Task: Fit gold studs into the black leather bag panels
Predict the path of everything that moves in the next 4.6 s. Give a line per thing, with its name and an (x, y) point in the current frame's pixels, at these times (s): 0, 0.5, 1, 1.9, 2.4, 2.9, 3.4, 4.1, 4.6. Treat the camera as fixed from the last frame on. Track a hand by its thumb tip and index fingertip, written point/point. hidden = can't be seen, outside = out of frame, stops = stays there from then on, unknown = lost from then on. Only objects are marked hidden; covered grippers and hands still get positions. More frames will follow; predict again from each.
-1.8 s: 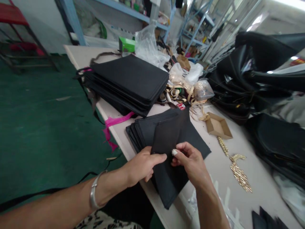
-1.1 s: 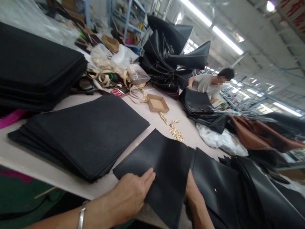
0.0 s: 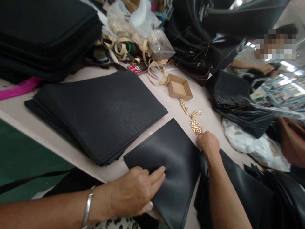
black leather panel: (166, 167) (167, 162) (166, 161) (166, 162) (174, 170) (233, 213) stops
handful of gold stud screws: hidden hidden hidden hidden hidden (143, 195) (136, 190) (132, 187) (136, 194)
gold stud: hidden hidden (165, 171) (165, 169) (171, 172) outside outside outside hidden
left hand: (151, 207)/(164, 178) (153, 205)/(163, 180) (154, 204)/(162, 180) (152, 192)/(160, 184) (151, 206)/(169, 179) (145, 207)/(160, 164) (134, 203)/(150, 164) (140, 174)/(147, 167) (139, 206)/(144, 205)
right hand: (203, 135)/(203, 137) (171, 169)/(169, 170) (166, 171)/(164, 173) (171, 167)/(172, 165) (202, 184)/(201, 174) (238, 225)/(237, 208) (140, 207)/(131, 195) (132, 200)/(133, 189) (143, 199)/(135, 195)

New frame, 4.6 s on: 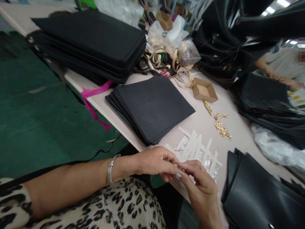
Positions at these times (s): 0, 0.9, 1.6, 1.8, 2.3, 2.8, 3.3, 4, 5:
handful of gold stud screws: (176, 167) (172, 159) (163, 158) (156, 159) (148, 151) (148, 150) (150, 156) (136, 159) (123, 136)
left hand: (181, 174)/(183, 175) (177, 165)/(178, 166) (167, 168)/(171, 168) (159, 172)/(165, 170) (149, 160)/(153, 157) (148, 155)/(152, 155) (148, 161)/(152, 160) (140, 173)/(142, 169) (126, 127)/(133, 128)
right hand: (181, 172)/(177, 166) (182, 166)/(176, 157) (175, 170)/(168, 162) unknown

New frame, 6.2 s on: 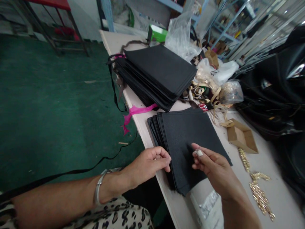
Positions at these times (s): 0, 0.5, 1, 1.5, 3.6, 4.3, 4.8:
black leather panel: (195, 145) (189, 152) (187, 161) (199, 171) outside outside outside
left hand: (172, 159)/(170, 163) (166, 156)/(161, 156) (171, 148)/(161, 157) (194, 167)/(196, 176) outside outside outside
right hand: (196, 151)/(191, 145) (196, 148)/(192, 145) (191, 158)/(189, 155) (213, 177)/(212, 170) unknown

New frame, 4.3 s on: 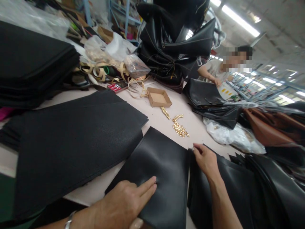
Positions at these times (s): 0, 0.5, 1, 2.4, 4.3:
black leather panel: (157, 178) (157, 179) (163, 180) (165, 176) hidden
left hand: (137, 219)/(157, 188) (143, 226)/(156, 190) (145, 228)/(154, 192) (146, 221)/(153, 194) (34, 228)/(79, 168)
right hand: (195, 148)/(193, 145) (185, 137)/(184, 137) (183, 140)/(183, 141) (159, 181)/(159, 185) (69, 198)/(70, 201)

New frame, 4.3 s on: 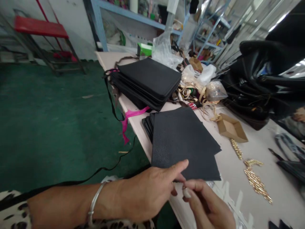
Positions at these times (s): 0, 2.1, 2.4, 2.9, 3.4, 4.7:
black leather panel: (183, 145) (224, 214) (215, 208) (213, 204) (217, 201) (211, 201)
left hand: (171, 193)/(190, 168) (197, 222)/(218, 217) outside/(212, 218) outside/(215, 222) outside/(207, 224) outside/(210, 227)
right hand: (186, 188)/(182, 188) (260, 222)/(258, 210) (273, 205)/(266, 197) (256, 185)/(255, 186) unknown

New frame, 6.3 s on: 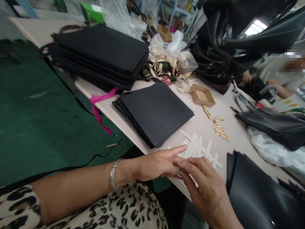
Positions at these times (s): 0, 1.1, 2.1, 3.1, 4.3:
black leather panel: (156, 113) (156, 113) (156, 113) (145, 130) (195, 160)
handful of gold stud screws: hidden (178, 162) (141, 141) hidden hidden
right hand: (185, 171)/(177, 163) (186, 172)/(180, 162) (168, 136)/(166, 134) (145, 128)/(144, 130) (221, 161)/(214, 156)

